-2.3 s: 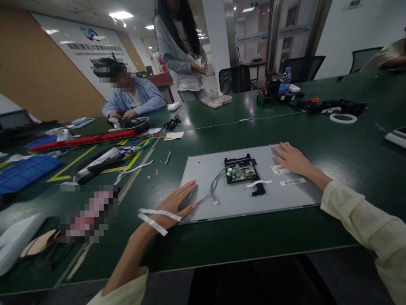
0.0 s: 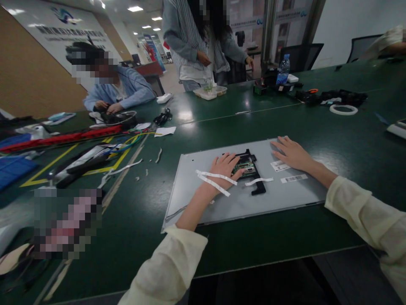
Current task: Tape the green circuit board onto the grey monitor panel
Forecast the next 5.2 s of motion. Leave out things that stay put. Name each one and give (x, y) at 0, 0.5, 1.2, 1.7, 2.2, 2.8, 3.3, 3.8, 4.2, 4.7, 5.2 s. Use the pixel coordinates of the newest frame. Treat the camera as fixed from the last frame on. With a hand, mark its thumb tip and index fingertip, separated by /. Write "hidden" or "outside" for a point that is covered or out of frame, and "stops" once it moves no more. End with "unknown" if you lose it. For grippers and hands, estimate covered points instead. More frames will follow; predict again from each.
white tape strip: (218, 175) (216, 180) (219, 184) (220, 184) (221, 185) (226, 190) (232, 192) stops
white tape strip: (214, 185) (213, 189) (215, 193) (216, 194) (217, 193) (222, 202) (229, 206) stops
left hand: (242, 171)/(240, 158) (236, 172)/(238, 161) (238, 171)/(245, 162) (240, 175)/(248, 167) (240, 175)/(248, 167) (254, 178)/(250, 185) (253, 182)/(247, 187) (251, 181)/(247, 184) (252, 183)/(247, 185) (251, 184)/(246, 184) (246, 186)/(244, 186)
right hand: (275, 154)/(272, 143) (274, 156)/(270, 144) (273, 154)/(268, 152) (260, 185)/(263, 183) (260, 180)/(260, 182) (262, 180)/(261, 182) (260, 180)/(263, 185) (260, 179)/(265, 182) (261, 179)/(266, 181) (263, 179)/(268, 180) (269, 178)/(272, 178)

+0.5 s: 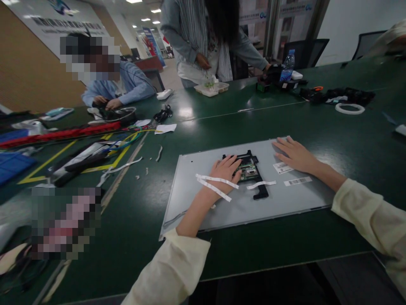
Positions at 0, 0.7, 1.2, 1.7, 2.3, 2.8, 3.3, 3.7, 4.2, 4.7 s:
white tape strip: (218, 180) (221, 184) (223, 184) (224, 185) (230, 190) (235, 193) stops
white tape strip: (215, 189) (218, 193) (219, 194) (219, 193) (225, 203) (232, 206) stops
left hand: (239, 172)/(241, 161) (242, 171)/(248, 162) (243, 175)/(251, 166) (243, 175)/(251, 166) (259, 179)/(254, 186) (257, 182)/(250, 187) (255, 182)/(251, 184) (256, 184)/(251, 185) (255, 185)/(249, 184) (249, 187)/(247, 187)
right hand: (278, 156)/(274, 143) (277, 154)/(272, 152) (265, 186)/(267, 184) (265, 181)/(265, 182) (267, 181)/(266, 183) (264, 181)/(268, 185) (264, 179)/(270, 183) (265, 180)/(270, 182) (267, 179)/(272, 181) (273, 178)/(277, 179)

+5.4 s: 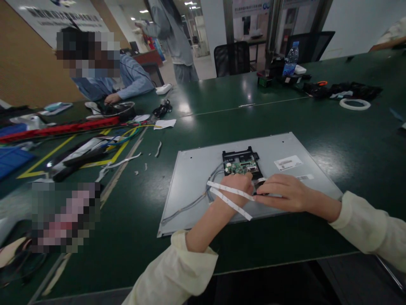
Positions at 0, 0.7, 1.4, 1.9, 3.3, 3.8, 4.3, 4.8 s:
white tape strip: (233, 191) (269, 148) (267, 149) (256, 142) (264, 153) (252, 142) (251, 151) (252, 154)
white tape strip: (232, 204) (231, 204) (232, 205) (231, 205) (227, 203) (214, 174) (222, 170) (222, 170)
left hand: (247, 185)/(247, 185) (249, 184)/(247, 184) (251, 185)/(248, 184) (250, 185)/(249, 185) (249, 181)/(248, 181) (237, 153)/(241, 143) (234, 152)/(240, 145) (236, 154)/(243, 149)
right hand: (266, 200)/(257, 204) (272, 148)/(271, 146) (268, 152)/(263, 150) (270, 149)/(264, 144) (269, 155)/(264, 152) (271, 150)/(265, 146) (266, 157)/(260, 156) (265, 162)/(260, 161)

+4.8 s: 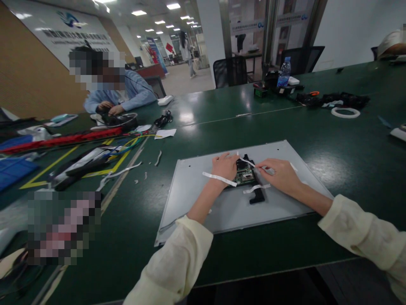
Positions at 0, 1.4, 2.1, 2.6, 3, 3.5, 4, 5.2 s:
right hand: (261, 170)/(256, 169) (262, 174)/(255, 175) (263, 174)/(254, 173) (263, 175)/(254, 174) (262, 176)/(254, 174) (262, 176)/(254, 175) (264, 176)/(261, 179) (258, 183)/(248, 175)

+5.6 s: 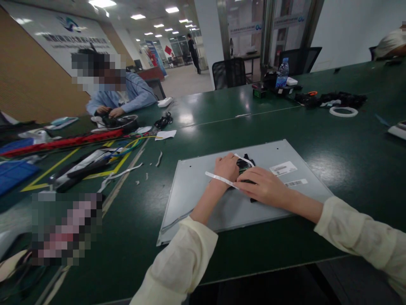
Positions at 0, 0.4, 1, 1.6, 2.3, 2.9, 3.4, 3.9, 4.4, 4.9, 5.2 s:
white tape strip: (221, 179) (223, 178) (239, 163) (221, 173) (208, 180) (209, 179) (208, 179) (208, 179) (208, 180) (207, 186) (205, 188)
left hand: (234, 165)/(240, 162) (233, 165)/(239, 161) (226, 152)/(235, 164) (216, 178)/(214, 182) (209, 178)/(205, 183) (210, 176)/(208, 181) (208, 191)/(208, 182) (207, 190)/(208, 179) (207, 188)/(207, 180) (208, 183)/(204, 185) (205, 182)/(202, 185)
right hand: (244, 190)/(235, 188) (247, 187)/(240, 187) (260, 165)/(255, 163) (237, 174)/(232, 173) (222, 195)/(217, 195) (220, 192)/(214, 192) (219, 196)/(213, 198) (216, 198)/(211, 198) (216, 198)/(211, 198) (216, 201)/(212, 201) (215, 205)/(210, 207)

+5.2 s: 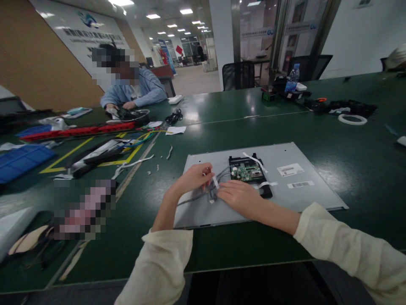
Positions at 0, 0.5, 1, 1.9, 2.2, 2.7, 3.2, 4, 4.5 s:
left hand: (215, 175)/(211, 178) (216, 176)/(210, 180) (211, 171)/(206, 173) (204, 166)/(203, 171) (204, 166)/(202, 172) (208, 167)/(205, 172) (211, 171)/(207, 173) (208, 169)/(207, 172) (208, 168)/(211, 168)
right hand: (224, 197)/(219, 198) (223, 204)/(218, 201) (223, 214)/(220, 213) (215, 226)/(205, 207) (215, 225)/(205, 206) (216, 227)/(205, 206) (217, 228)/(205, 206) stops

